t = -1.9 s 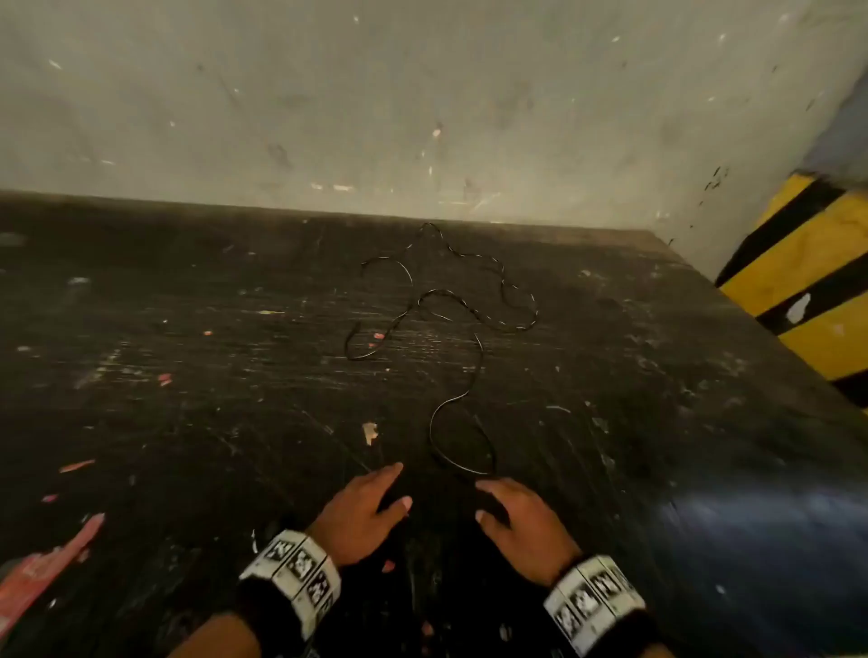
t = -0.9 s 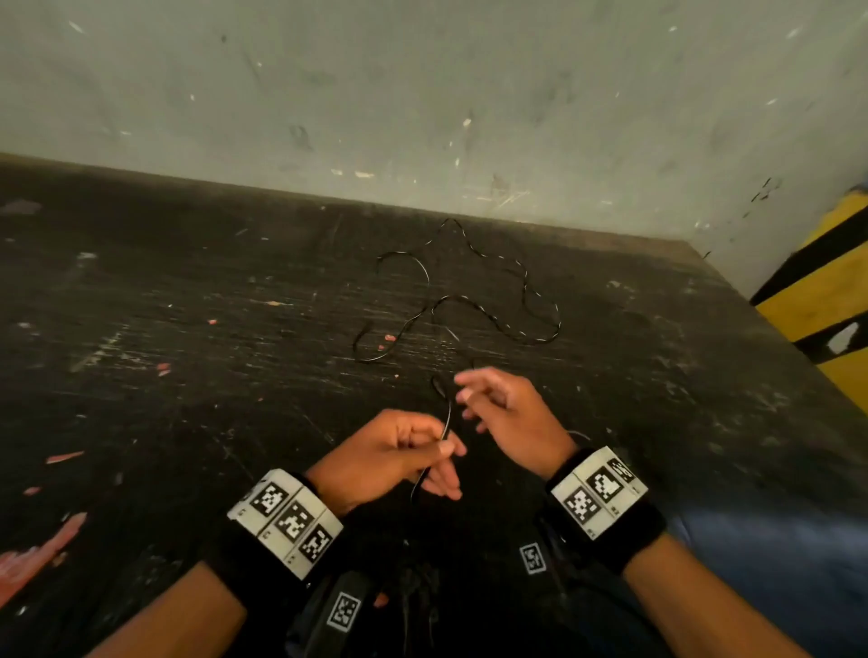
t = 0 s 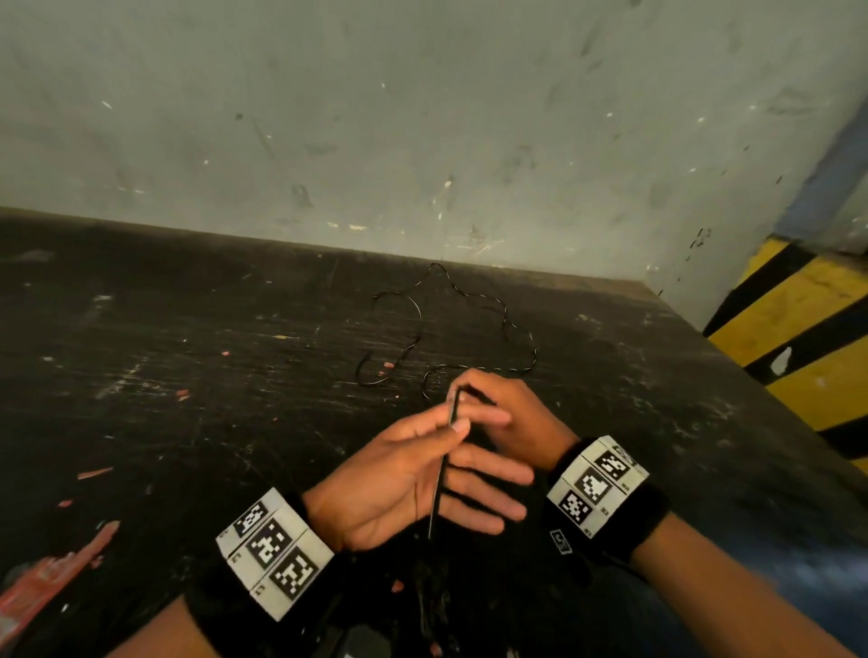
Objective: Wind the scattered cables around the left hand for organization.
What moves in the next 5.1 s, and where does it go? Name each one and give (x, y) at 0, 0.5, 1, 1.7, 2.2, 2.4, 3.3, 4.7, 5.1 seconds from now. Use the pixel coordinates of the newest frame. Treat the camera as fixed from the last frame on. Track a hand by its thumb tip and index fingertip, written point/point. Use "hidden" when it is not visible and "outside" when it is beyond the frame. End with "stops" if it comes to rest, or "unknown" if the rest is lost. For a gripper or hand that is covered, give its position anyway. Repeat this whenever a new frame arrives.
black cable: (452, 414) (411, 401) (418, 427) (430, 402) (417, 359) (433, 380) (457, 434) (429, 351) (444, 397)
left hand: (469, 422)/(516, 420) (420, 355)/(439, 326) (444, 400)/(462, 365) (454, 344)/(488, 301) (426, 300)/(430, 263) (458, 337)/(465, 294) (482, 393)/(507, 360) (440, 291)/(452, 268) (480, 345)/(498, 325)
right hand: (453, 400)/(439, 400) (426, 465)/(420, 469) (497, 386)/(497, 389) (472, 339)/(483, 365) (432, 423)/(444, 442) (457, 425)/(469, 434) (516, 271)/(516, 277) (449, 414)/(456, 422) (497, 308)/(512, 307)

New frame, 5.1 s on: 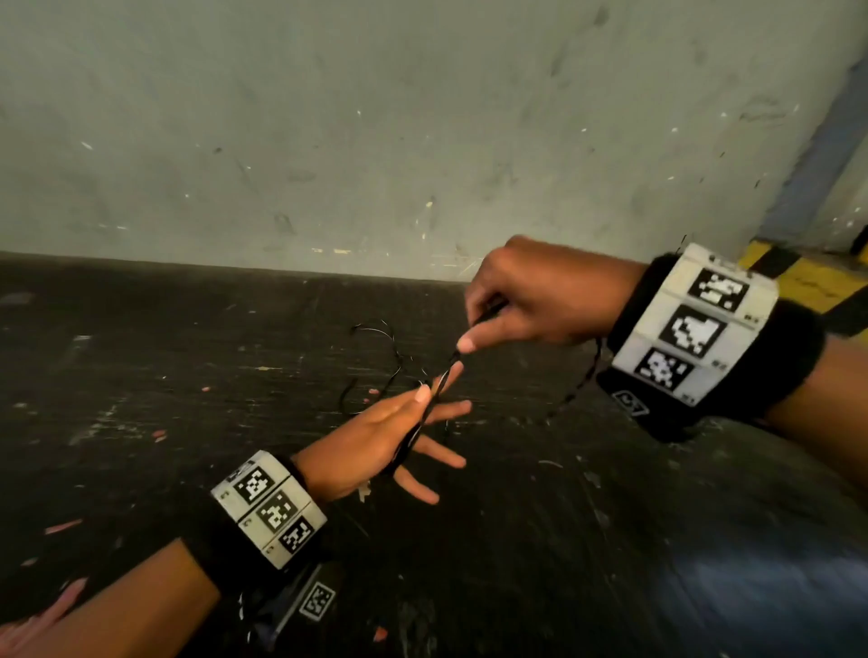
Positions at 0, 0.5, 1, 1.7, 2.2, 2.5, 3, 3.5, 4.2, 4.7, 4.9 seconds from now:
black cable: (412, 434) (410, 435) (375, 349) (419, 436) (378, 321) (380, 326) (403, 421) (407, 376) (411, 358) (438, 404) (419, 346)
left hand: (437, 384)/(461, 358) (430, 364)/(479, 334) (363, 283)/(380, 253) (447, 381)/(487, 359) (364, 256)/(410, 231) (363, 266)/(388, 245) (431, 372)/(456, 365) (410, 305)/(470, 287) (420, 310)/(435, 284) (469, 337)/(515, 327) (426, 274)/(486, 259)
right hand: (452, 345)/(470, 342) (445, 327)/(478, 347) (392, 435)/(402, 445) (444, 318)/(471, 307) (421, 390)/(439, 416) (398, 422)/(406, 423) (443, 341)/(459, 338) (444, 329)/(462, 347) (427, 375)/(435, 389) (481, 296)/(512, 295) (473, 299)/(491, 330)

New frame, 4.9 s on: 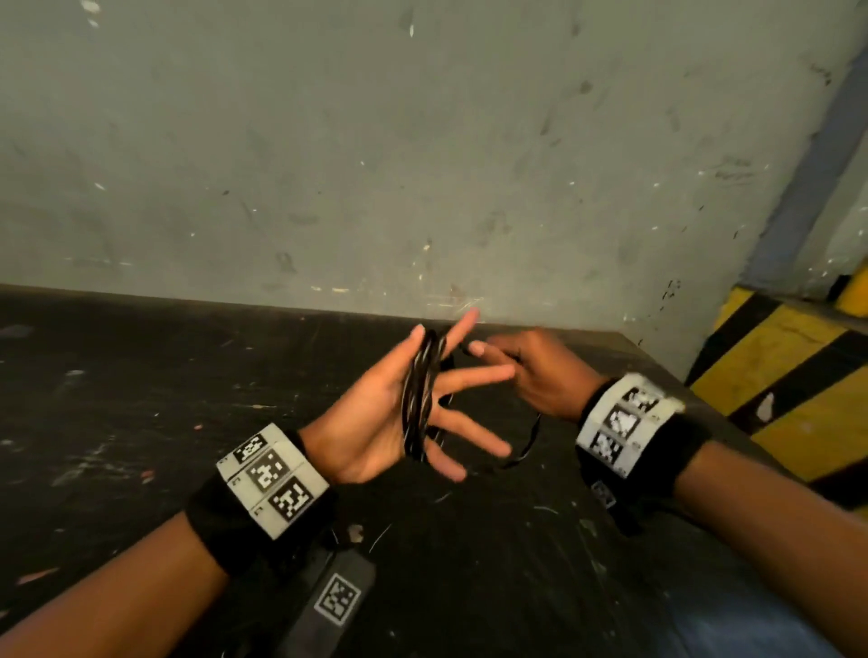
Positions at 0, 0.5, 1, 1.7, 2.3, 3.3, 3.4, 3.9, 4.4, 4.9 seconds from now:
black cable: (419, 393) (428, 360) (442, 447) (422, 313) (390, 323) (395, 276) (387, 281) (409, 368) (386, 339) (340, 300)
left hand: (427, 327)/(483, 312) (419, 305)/(429, 280) (469, 398)/(490, 381) (409, 252)/(450, 237) (390, 271)/(405, 253) (373, 213)/(409, 195) (371, 222)/(399, 203) (426, 315)/(453, 361) (387, 279)/(461, 275) (314, 243)/(366, 227)
right hand: (471, 348)/(487, 377) (439, 437)/(441, 442) (515, 305)/(512, 309) (427, 371)/(430, 386) (427, 368)/(448, 386) (397, 371)/(416, 400) (391, 375)/(411, 402) (438, 326)/(442, 331) (442, 285)/(435, 310) (363, 384)/(371, 411)

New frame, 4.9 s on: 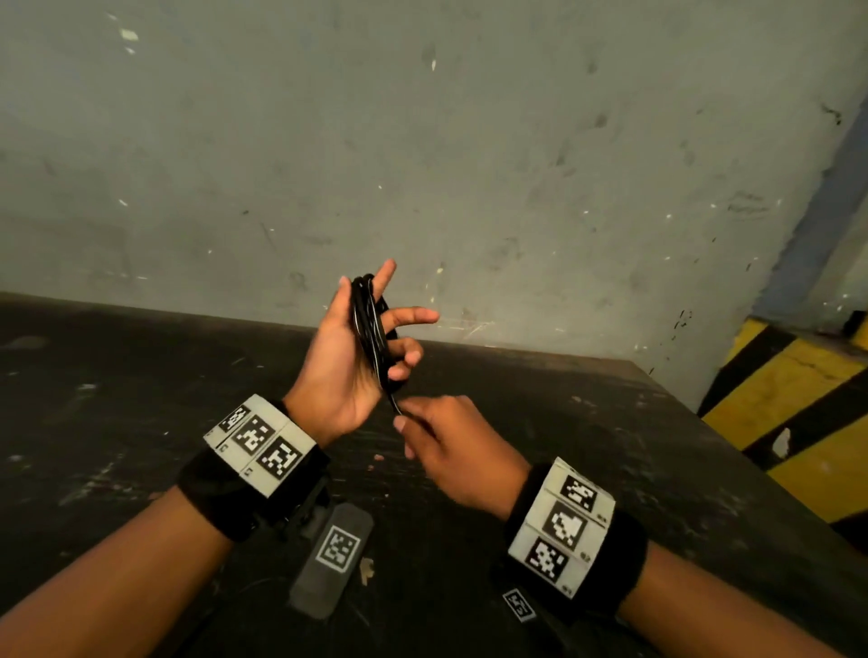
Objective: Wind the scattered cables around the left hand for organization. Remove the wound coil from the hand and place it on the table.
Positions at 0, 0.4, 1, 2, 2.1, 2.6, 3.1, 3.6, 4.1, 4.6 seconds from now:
black cable: (373, 334) (398, 373) (422, 448) (409, 506) (402, 505) (391, 489) (364, 490) (278, 601) outside outside
black velcro cable tie: hidden hidden hidden hidden hidden hidden hidden hidden outside (254, 646)
left hand: (350, 276)/(400, 260) (383, 313)/(410, 304) (411, 356)/(471, 403) (417, 387)/(430, 454) (420, 397)/(430, 456) (388, 429)/(396, 454) (355, 421)/(368, 442) (269, 515)/(278, 545) (129, 637)/(123, 656) (233, 630)/(235, 636)
right hand: (393, 420)/(401, 450) (406, 438)/(416, 429) (407, 479)/(405, 419) (412, 444)/(407, 459) (412, 445)/(404, 465) (400, 439)/(394, 461) (372, 466)/(367, 458) (288, 565)/(292, 556) outside (260, 643)/(253, 639)

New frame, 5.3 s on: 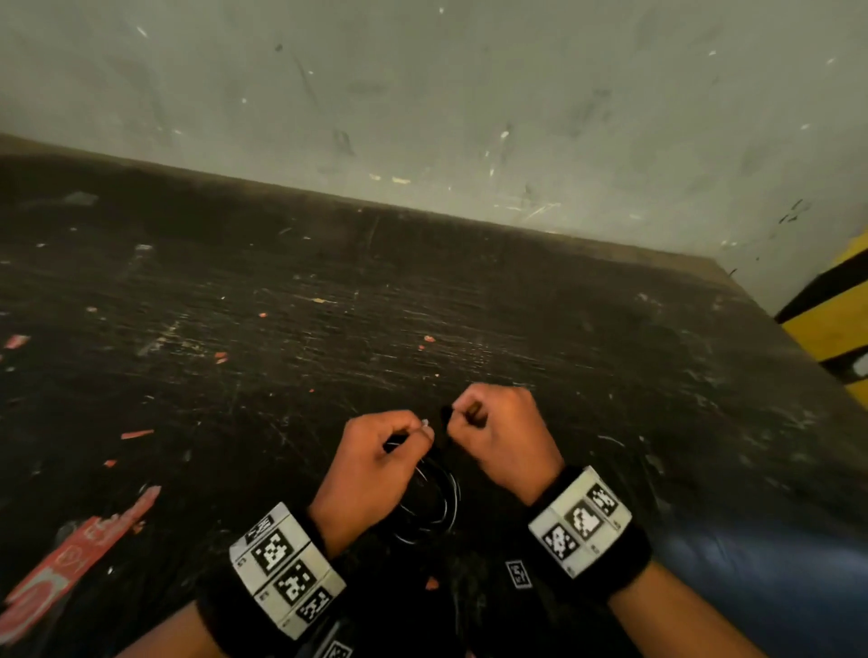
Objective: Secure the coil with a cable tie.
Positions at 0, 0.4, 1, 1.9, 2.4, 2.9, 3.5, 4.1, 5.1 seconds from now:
black cable: (420, 491) (490, 477) (493, 428) (506, 434) (536, 438) (540, 426) (529, 453) (492, 430) (203, 643)
black velcro cable tie: (439, 421) (515, 409) (582, 386) (511, 373) (533, 375) (534, 361) (533, 389) (528, 386) hidden
left hand: (431, 425)/(436, 453) (480, 399)/(494, 426) (476, 343)/(484, 369) (509, 350)/(526, 385) (521, 356)/(537, 391) (522, 362)/(536, 375) (528, 393)/(525, 423) (478, 416)/(482, 414) (126, 615)/(150, 636)
right hand: (447, 418)/(448, 423) (531, 419)/(513, 378) (564, 411)/(572, 390) (519, 403)/(505, 400) (535, 403)/(522, 390) (537, 375)/(538, 363) (525, 404)/(528, 362) (529, 389)/(531, 379) (340, 592)/(313, 585)

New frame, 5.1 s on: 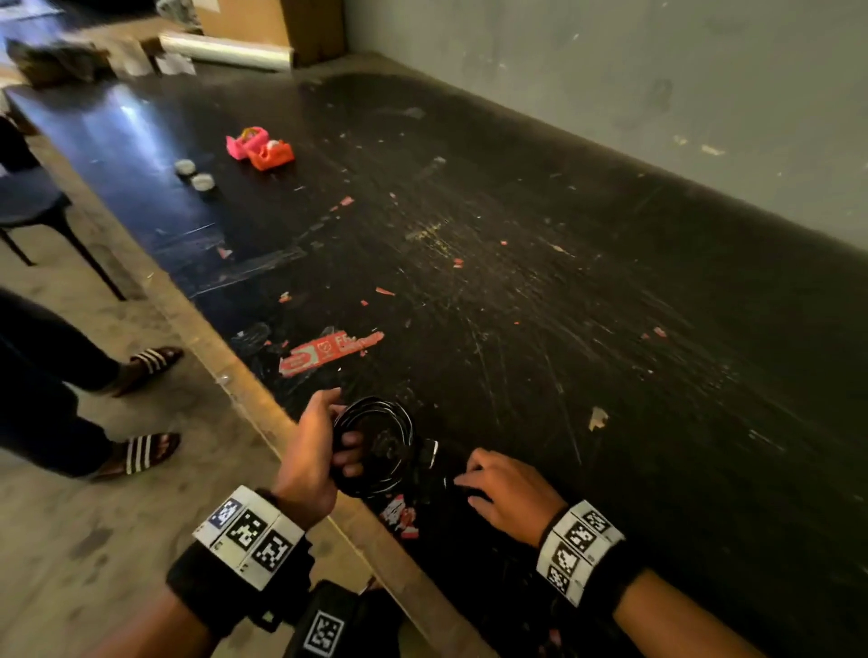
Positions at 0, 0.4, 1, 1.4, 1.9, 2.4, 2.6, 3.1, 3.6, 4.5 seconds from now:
black cable: (372, 446) (470, 505) (666, 562) (718, 526) (695, 447) (761, 441) (760, 437) (747, 456) (766, 457) (744, 494)
black velcro cable tie: hidden hidden hidden hidden (744, 531) (775, 536) (763, 533) (730, 535) (751, 542) (680, 544)
black velcro cable tie: (442, 486) (506, 433) (717, 494) (792, 423) outside outside outside (794, 411) (824, 397) (816, 427)
left hand: (341, 394)/(348, 416) (500, 440)/(492, 457) (732, 515)/(701, 519) (796, 458)/(725, 460) (742, 337)/(731, 380) (798, 341)/(782, 379) (762, 329)/(754, 375) (799, 355)/(756, 371) (806, 374)/(799, 400) (796, 414)/(771, 437)
right hand: (467, 491)/(450, 471) (509, 451)/(511, 432) (711, 515)/(711, 520) (784, 430)/(796, 434) outside (796, 434)/(803, 416) (792, 427)/(802, 413) (770, 447)/(749, 430) (784, 452)/(770, 416) (796, 430)/(816, 425)

